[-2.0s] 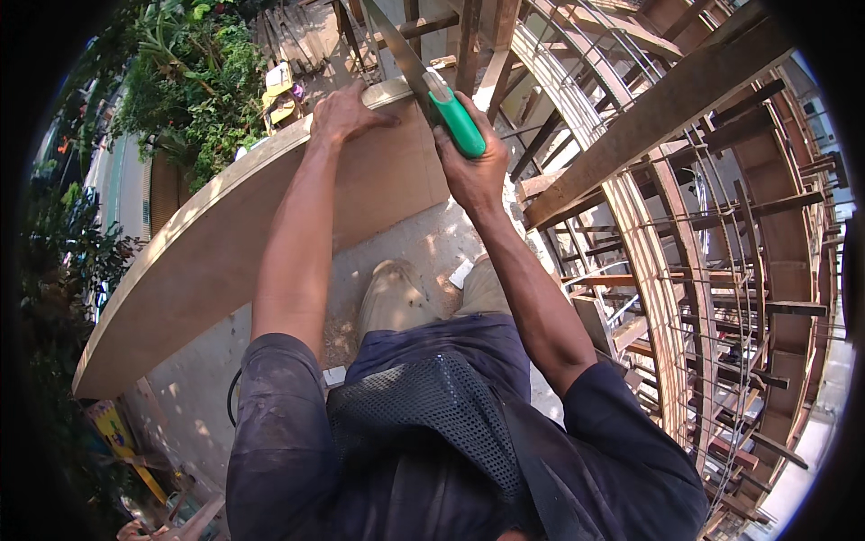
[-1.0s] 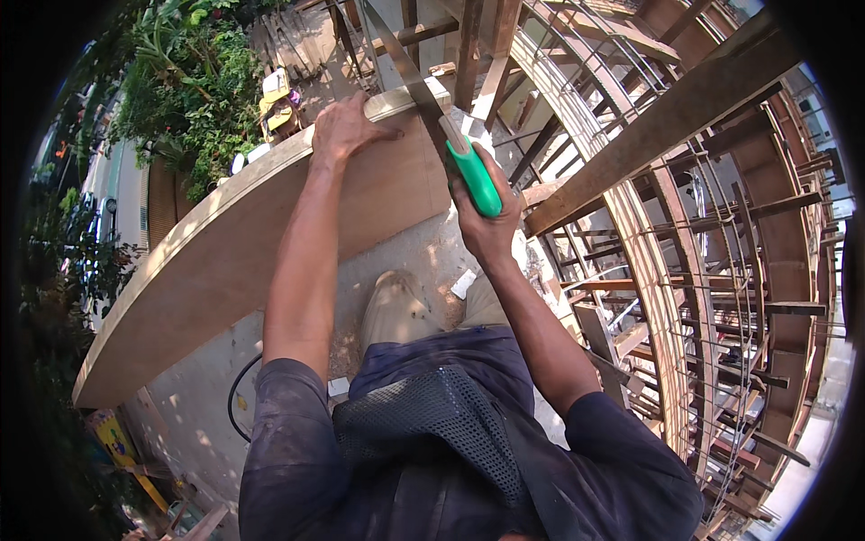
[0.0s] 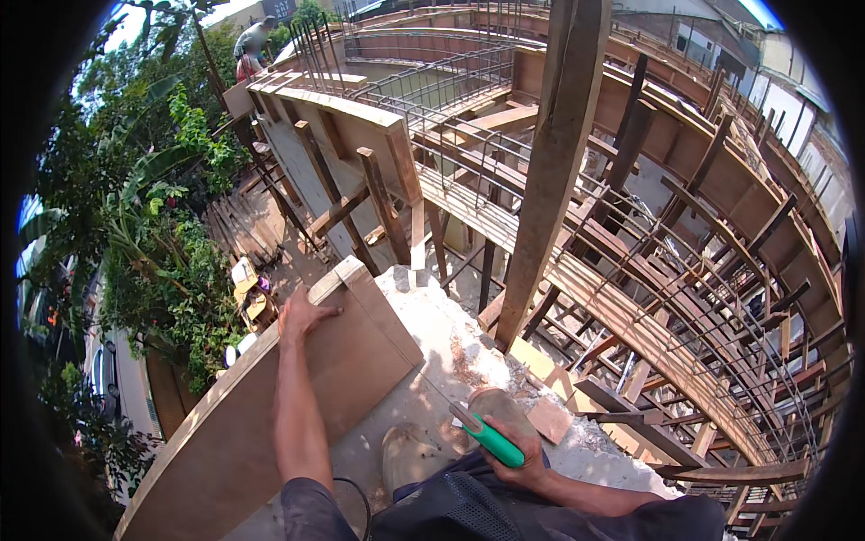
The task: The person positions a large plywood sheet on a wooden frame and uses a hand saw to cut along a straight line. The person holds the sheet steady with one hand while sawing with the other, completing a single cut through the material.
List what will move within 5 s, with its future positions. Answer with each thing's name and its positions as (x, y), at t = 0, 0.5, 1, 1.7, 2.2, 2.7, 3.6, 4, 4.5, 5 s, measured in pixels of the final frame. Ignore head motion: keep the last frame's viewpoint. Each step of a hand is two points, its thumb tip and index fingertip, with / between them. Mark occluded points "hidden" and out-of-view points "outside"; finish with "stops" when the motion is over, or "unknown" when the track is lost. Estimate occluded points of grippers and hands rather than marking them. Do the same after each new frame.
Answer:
hand saw with green handle: (454, 407) (407, 396) (370, 369) (428, 418) (417, 409) (354, 353) (393, 377) (409, 394) (373, 360) (346, 317)
large curved plywood sheet: (257, 433) (246, 444) (253, 459) (256, 451) (255, 455) (260, 467) (255, 446) (257, 448) (264, 456) (270, 444)
left hand: (337, 315)/(306, 291) (327, 335)/(297, 312) (330, 344)/(299, 322) (330, 342)/(299, 319) (333, 342)/(300, 317) (339, 351)/(307, 327) (332, 339)/(302, 314) (334, 341)/(306, 319) (342, 353)/(311, 331) (346, 339)/(314, 315)
right hand: (473, 444)/(476, 412) (427, 426)/(429, 396) (396, 404)/(398, 374) (444, 444)/(443, 419) (439, 440)/(441, 413) (384, 388)/(387, 358) (414, 406)/(416, 376) (434, 424)/(438, 395) (400, 393)/(402, 360) (376, 354)/(378, 324)

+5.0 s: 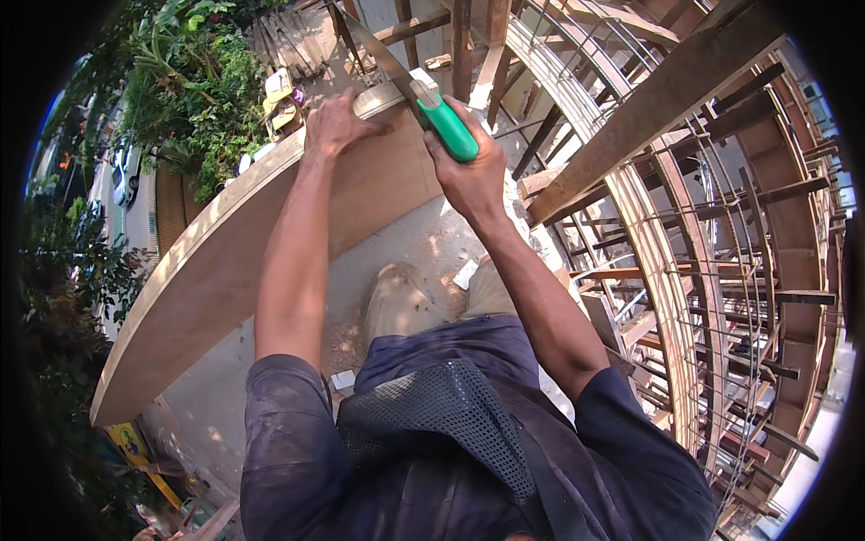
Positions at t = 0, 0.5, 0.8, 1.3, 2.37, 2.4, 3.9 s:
hand saw with green handle: (414, 89) (392, 71) (472, 233) (474, 208) (470, 176) (485, 198) (377, 41)
large curved plywood sheet: (243, 254) (239, 278) (236, 273) (234, 247) (238, 267) (238, 266) (236, 230)
left hand: (389, 135)/(356, 98) (392, 151)/(357, 114) (374, 149)/(342, 116) (371, 127)/(339, 96) (382, 140)/(350, 107) (379, 138)/(348, 105) (375, 111)/(349, 83)
right hand: (437, 153)/(456, 114) (412, 118)/(430, 84) (493, 292)/(513, 245) (488, 264)/(509, 216) (494, 232)/(510, 186) (511, 259)/(528, 211) (387, 71)/(401, 51)

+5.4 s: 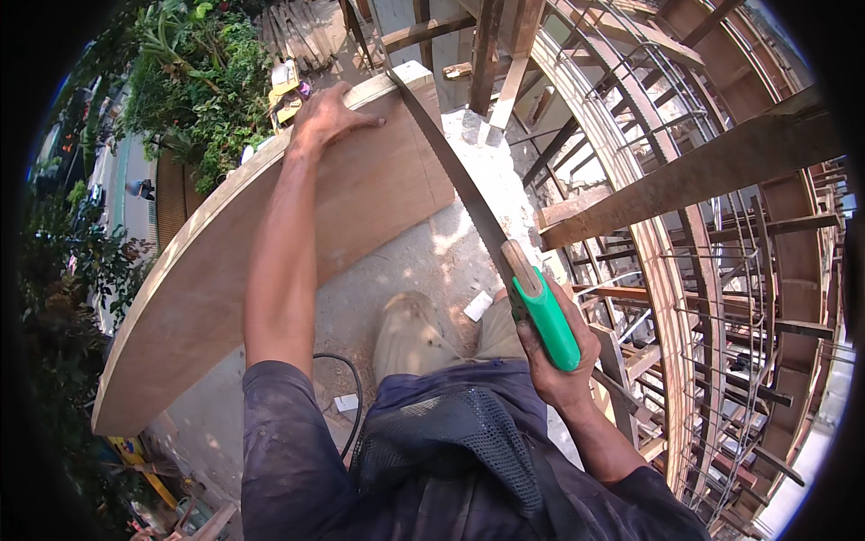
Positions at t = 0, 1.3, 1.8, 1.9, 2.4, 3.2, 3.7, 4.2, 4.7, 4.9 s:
hand saw with green handle: (500, 243) (458, 127) (473, 189) (436, 97) (469, 177) (439, 106) (437, 84) (457, 115) (485, 218) (423, 94)
large curved plywood sheet: (236, 262) (260, 279) (255, 280) (255, 279) (252, 293) (253, 280) (252, 303) (261, 282) (246, 301) (246, 303)
left hand: (381, 127)/(347, 91) (410, 150)/(377, 106) (399, 148)/(367, 109) (410, 149)/(379, 106) (403, 153)/(368, 111) (404, 145)/(371, 100) (420, 161)/(385, 111) (421, 150)/(387, 105) (404, 156)/(369, 117) (413, 163)/(377, 118)
right hand: (515, 313)/(539, 261) (476, 195)/(491, 152) (487, 257)/(509, 207) (453, 161)/(469, 125) (485, 244)/(507, 196) (455, 173)/(472, 133) (455, 147)/(471, 109) (475, 175)/(493, 139) (498, 275)/(521, 228) (446, 156)/(466, 119)

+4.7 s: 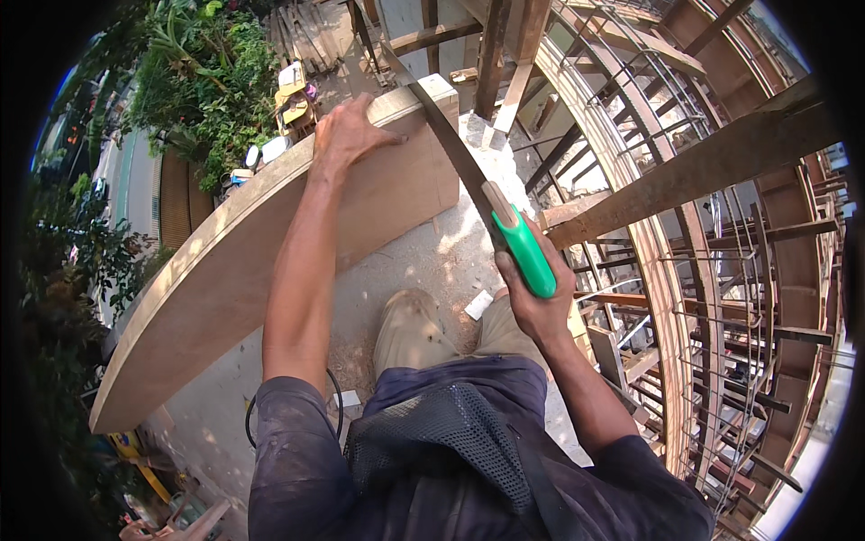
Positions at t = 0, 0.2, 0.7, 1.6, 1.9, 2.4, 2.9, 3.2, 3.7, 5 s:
hand saw with green handle: (481, 187) (425, 73) (431, 70) (496, 234) (425, 66) (483, 214) (506, 249) (422, 65) (485, 181) (463, 159)
large curved plywood sheet: (246, 273) (245, 275) (251, 259) (241, 256) (248, 270) (250, 286) (248, 248) (260, 263) (261, 274) (257, 248)
left hand: (405, 136)/(372, 101) (413, 143)/(380, 101) (412, 130)/(382, 88) (389, 122)/(357, 90) (412, 139)/(379, 99) (393, 146)/(363, 114) (396, 118)/(364, 87) (413, 135)/(381, 98) (410, 141)/(378, 109) (394, 116)/(362, 82)
right hand: (494, 241)/(515, 197) (445, 129)/(464, 97) (451, 125)/(469, 94) (506, 290)/(527, 249) (445, 119)/(458, 94) (499, 267)/(518, 224) (519, 302)/(539, 263) (439, 110)/(454, 85) (497, 243)/(518, 199) (476, 210)/(498, 170)

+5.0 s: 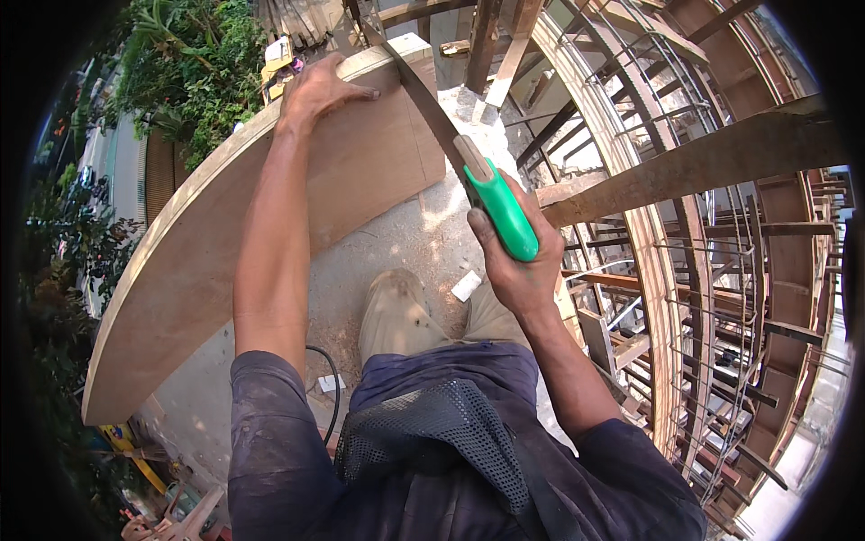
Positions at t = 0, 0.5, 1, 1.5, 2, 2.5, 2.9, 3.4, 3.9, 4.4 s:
hand saw with green handle: (453, 141) (474, 210) (430, 123) (417, 44) (415, 50) (465, 145) (444, 111) (388, 60) (462, 107) (534, 119)
large curved plywood sheet: (224, 243) (216, 260) (214, 262) (221, 258) (223, 260) (224, 246) (217, 227) (206, 260) (229, 275) (254, 288)
left hand: (375, 91)/(340, 54) (364, 98)/(334, 61) (371, 96)/(337, 58) (389, 102)/(354, 61) (390, 106)/(356, 67) (377, 90)/(344, 49) (372, 79)/(342, 49) (368, 98)/(334, 63) (402, 127)/(366, 88) (431, 141)/(393, 81)
right hand: (467, 203)/(495, 156) (486, 282)/(514, 235) (450, 190)/(473, 146) (428, 108)/(448, 75) (431, 105)/(448, 75) (473, 202)/(496, 159) (460, 174)/(480, 133) (400, 103)/(416, 74) (462, 168)/(477, 128) (528, 199)/(537, 159)

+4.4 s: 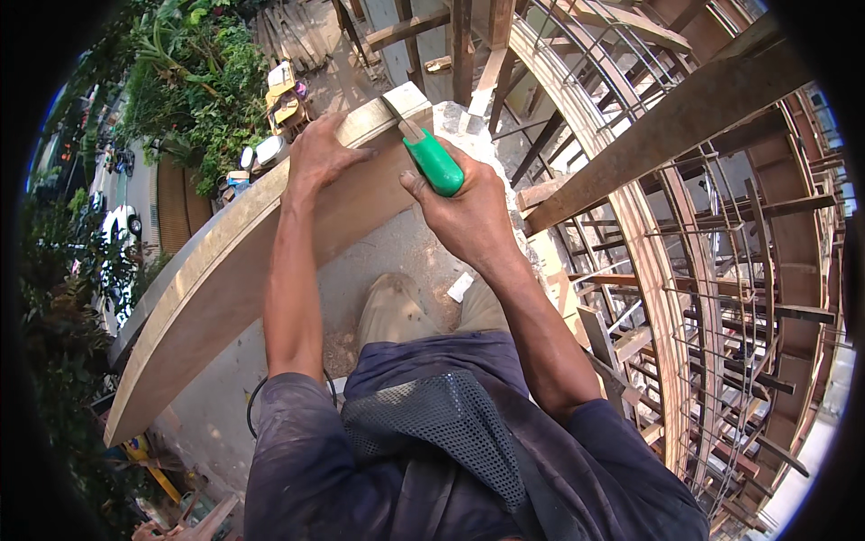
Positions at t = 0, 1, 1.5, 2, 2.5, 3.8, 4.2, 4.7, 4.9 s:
hand saw with green handle: (406, 127) (352, 119) (358, 161) (341, 99) (341, 81) (371, 139) (349, 99) (347, 120) (352, 125)
large curved plywood sheet: (250, 273) (219, 262) (214, 259) (222, 234) (225, 221) (227, 260) stops
left hand: (371, 157)/(341, 116) (344, 128)/(319, 105) (326, 126)/(303, 124) (334, 118)/(311, 108) (337, 110)/(314, 101) (347, 137)/(316, 116) (350, 141)/(318, 119) (341, 141)/(310, 120) (347, 144)/(318, 125)
right hand: (405, 182)/(418, 154) (362, 158)/(377, 130) (365, 202)/(383, 168) (346, 130)/(362, 109) (342, 118)/(359, 95) (386, 191)/(403, 158) (356, 133)/(370, 110) (361, 160)/(376, 138) (364, 162)/(377, 137)

